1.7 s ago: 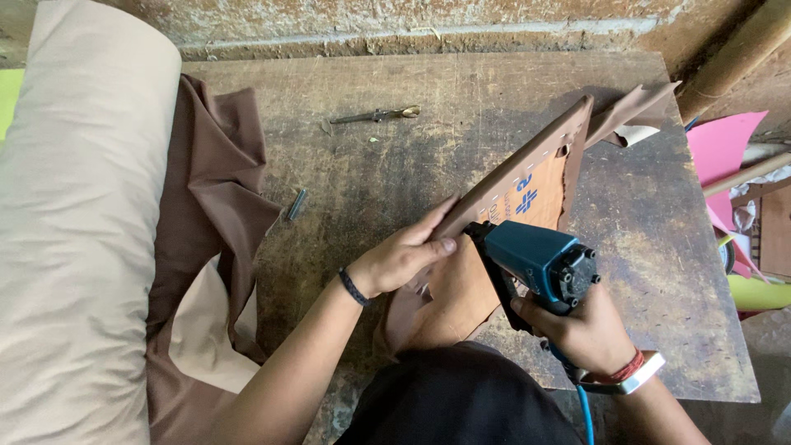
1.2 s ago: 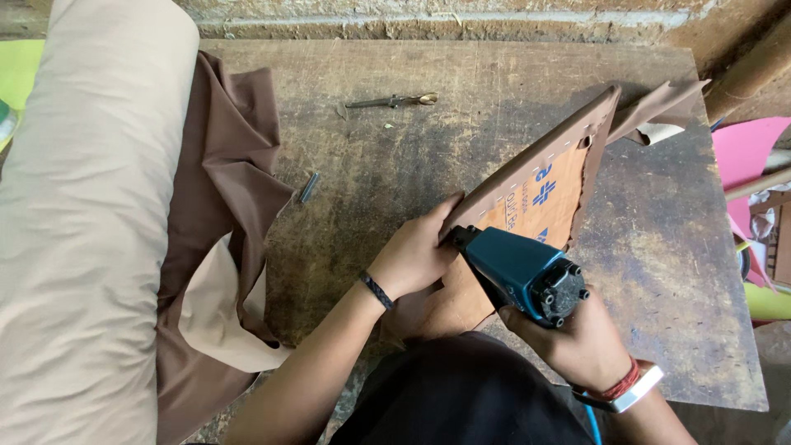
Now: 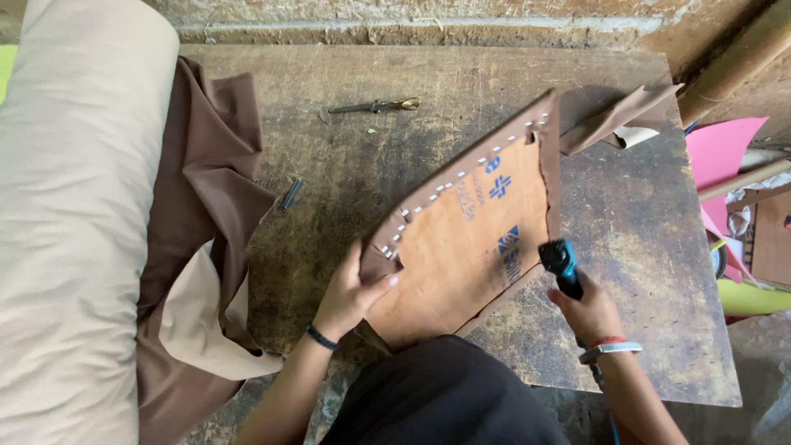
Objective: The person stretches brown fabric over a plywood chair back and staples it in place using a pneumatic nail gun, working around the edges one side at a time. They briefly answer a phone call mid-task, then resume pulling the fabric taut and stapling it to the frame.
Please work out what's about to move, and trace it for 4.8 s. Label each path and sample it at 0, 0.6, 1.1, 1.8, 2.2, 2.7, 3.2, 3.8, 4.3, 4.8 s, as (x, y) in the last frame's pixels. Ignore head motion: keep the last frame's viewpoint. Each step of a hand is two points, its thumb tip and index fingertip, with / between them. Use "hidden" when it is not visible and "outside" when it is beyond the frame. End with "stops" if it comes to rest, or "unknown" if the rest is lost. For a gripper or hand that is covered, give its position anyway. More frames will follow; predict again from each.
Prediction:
blue pneumatic nail gun: (560, 266) (575, 295) (580, 298) (610, 297) (610, 297) (610, 297) (578, 308) (624, 189) (573, 217) (596, 207)
brown upholstered plywood chair back: (463, 235) (426, 196) (440, 233) (455, 250) (413, 236) (424, 242) (448, 234) (440, 243) stops
left hand: (394, 278)/(384, 233) (411, 138)/(395, 86) (509, 143)/(509, 115) (501, 127)/(503, 146) (488, 128)/(500, 122) (488, 167)/(488, 121) (488, 169)/(511, 114) (489, 174)/(519, 121) (526, 160)/(506, 122) (496, 162)/(502, 133)
right hand: (552, 292)/(570, 277) (548, 317)/(584, 288) (534, 299)/(548, 286) (542, 149)/(528, 181) (499, 159)/(487, 188) (487, 185)/(479, 212) (546, 325)/(582, 303) (557, 221)/(556, 201) (529, 247)/(528, 230) (551, 241)/(546, 213)

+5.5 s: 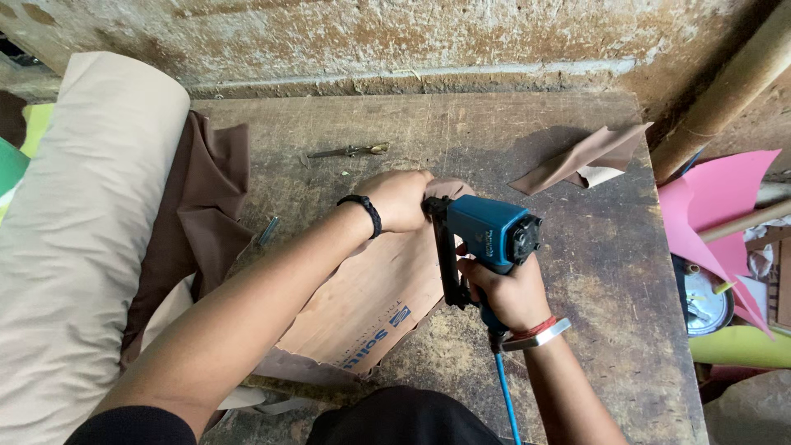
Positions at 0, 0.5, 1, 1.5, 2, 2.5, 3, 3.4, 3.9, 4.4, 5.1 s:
blue pneumatic nail gun: (484, 237) (509, 313) (475, 340) (475, 340) (507, 324) (471, 271) (457, 284) (430, 304) (506, 335) (470, 355) (470, 355)
brown upholstered plywood chair back: (371, 294) (372, 297) (361, 305) (353, 289) (360, 291) (364, 301) (360, 306) (364, 303) (382, 264) (379, 256) (358, 243)
left hand: (416, 216)/(426, 189) (357, 242)/(395, 234) (357, 218)/(420, 217) (382, 245)/(399, 204) (376, 256)/(392, 187) (376, 262)/(399, 194) (375, 266)/(405, 193) (373, 276)/(401, 192) (397, 243)/(408, 166) (315, 319)/(312, 261) (288, 291)/(288, 234)
right hand: (463, 265)/(463, 245) (492, 325)/(510, 297) (395, 253)/(389, 285) (392, 256)/(381, 276) (496, 342)/(518, 314) (450, 300)/(460, 268) (435, 316)/(441, 287) (415, 334)/(424, 302) (487, 345)/(506, 316) (316, 303)/(325, 289) (314, 297)/(324, 306)

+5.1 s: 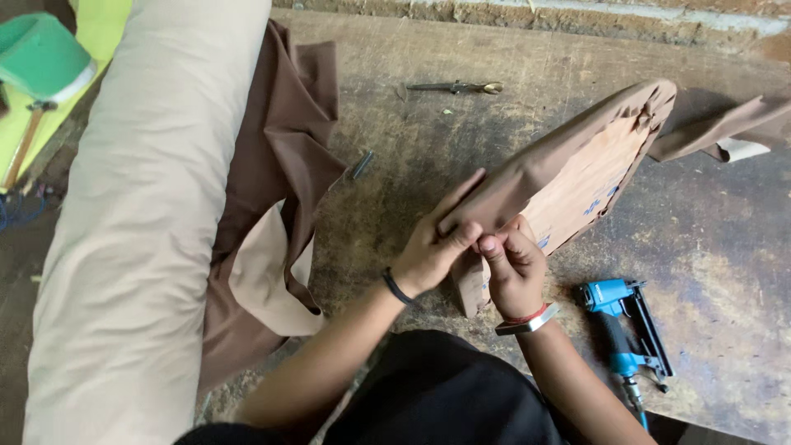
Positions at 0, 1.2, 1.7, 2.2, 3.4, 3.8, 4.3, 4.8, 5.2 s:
blue pneumatic nail gun: (622, 321) (548, 297) (541, 305) (595, 281) (619, 276) (601, 311) (609, 311) (648, 267) (650, 288)
brown upholstered plywood chair back: (562, 185) (563, 198) (566, 205) (580, 204) (605, 211) (593, 218) (591, 217) (584, 224) (563, 210)
left hand: (475, 229)/(477, 166) (478, 238)/(484, 174) (473, 251)/(491, 180) (547, 178)/(575, 141) (567, 256)/(608, 144) (566, 206)/(590, 158) (562, 200)/(588, 156) (566, 210)/(587, 164) (508, 205)/(532, 153)
right hand: (483, 239)/(484, 250) (519, 319)/(537, 288) (509, 324)/(521, 299) (564, 298)/(575, 277) (577, 296)/(585, 269) (557, 332)/(564, 303) (572, 327)/(582, 308) (612, 286)/(622, 257) (633, 310)/(652, 300)

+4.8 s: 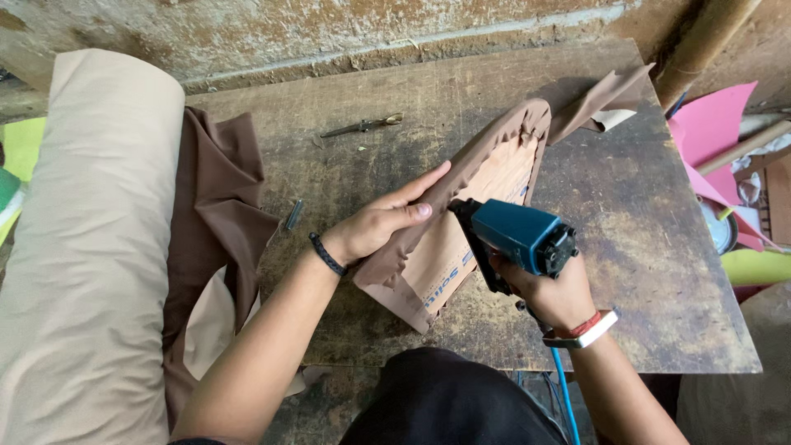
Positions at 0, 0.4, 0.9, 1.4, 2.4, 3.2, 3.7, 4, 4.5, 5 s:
blue pneumatic nail gun: (517, 239) (577, 256) (615, 285) stops
brown upholstered plywood chair back: (455, 216) (441, 210) (433, 272) (440, 275) outside outside outside outside outside outside
left hand: (430, 209)/(446, 166) (393, 217)/(404, 169) (367, 375)/(399, 346) (364, 319)/(336, 314) outside outside outside outside outside outside
right hand: (499, 263)/(502, 236) (569, 281)/(584, 267) (552, 269)/(550, 264) (499, 306)/(523, 285) (261, 384)/(269, 380) outside outside outside outside outside

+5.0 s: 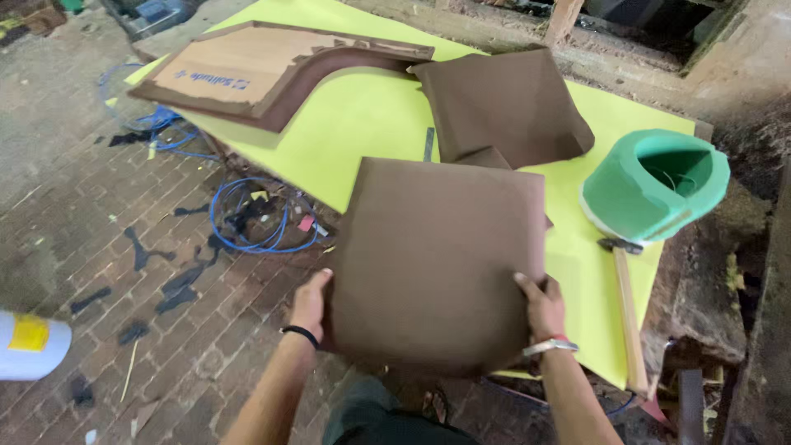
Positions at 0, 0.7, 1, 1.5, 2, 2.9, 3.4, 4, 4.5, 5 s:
brown upholstered plywood chair back: (435, 262) (343, 136) (343, 136) (343, 136) (343, 136) hidden hidden hidden hidden hidden
small square brown padded panel: (487, 159) (475, 191) (474, 196) (475, 180) (476, 205) hidden hidden hidden hidden hidden
cushion draped in loose brown fabric: (504, 106) (504, 106) (498, 105) (497, 45) (745, 312) hidden hidden hidden hidden outside
left hand: (325, 271)/(338, 275) (426, 138)/(421, 135) (470, 128)/(459, 147) (458, 73)/(465, 78) (620, 287)/(642, 284) unknown
right hand: (521, 276)/(532, 272) (474, 209)/(497, 212) (481, 251)/(516, 290) (463, 257)/(490, 272) outside unknown

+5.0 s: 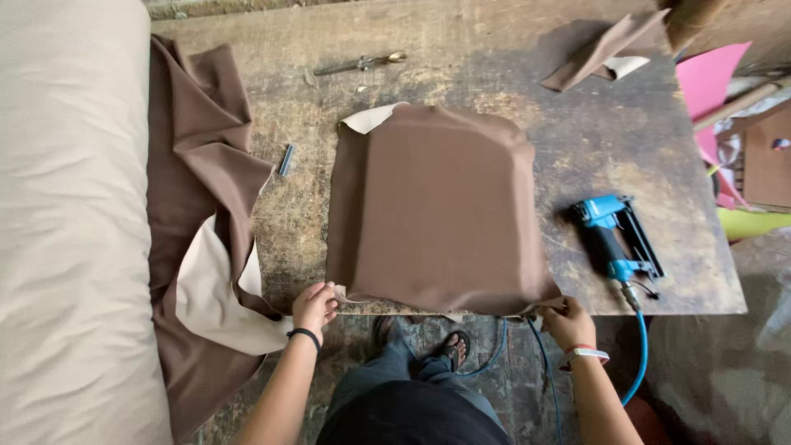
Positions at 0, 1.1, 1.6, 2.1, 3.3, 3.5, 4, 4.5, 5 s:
cushion draped in loose brown fabric: (442, 210) (445, 218) (447, 213) (447, 227) (445, 214) (446, 211) (435, 214) (429, 209) (432, 215)
left hand: (332, 283)/(331, 281) (330, 267)/(325, 266) (332, 272)/(327, 267) (344, 257)/(325, 244) (365, 128)/(363, 124) (366, 120)/(357, 105) (507, 202)/(510, 167) (519, 222)/(524, 190) (525, 250)/(528, 215)
right hand: (543, 304)/(547, 300) (554, 288)/(560, 292) (554, 297)/(554, 296) (544, 278)/(568, 265) (528, 152)/(534, 156) (523, 149)/(533, 151) (517, 148)/(537, 144) (541, 216)/(553, 208) (538, 299)/(557, 275)

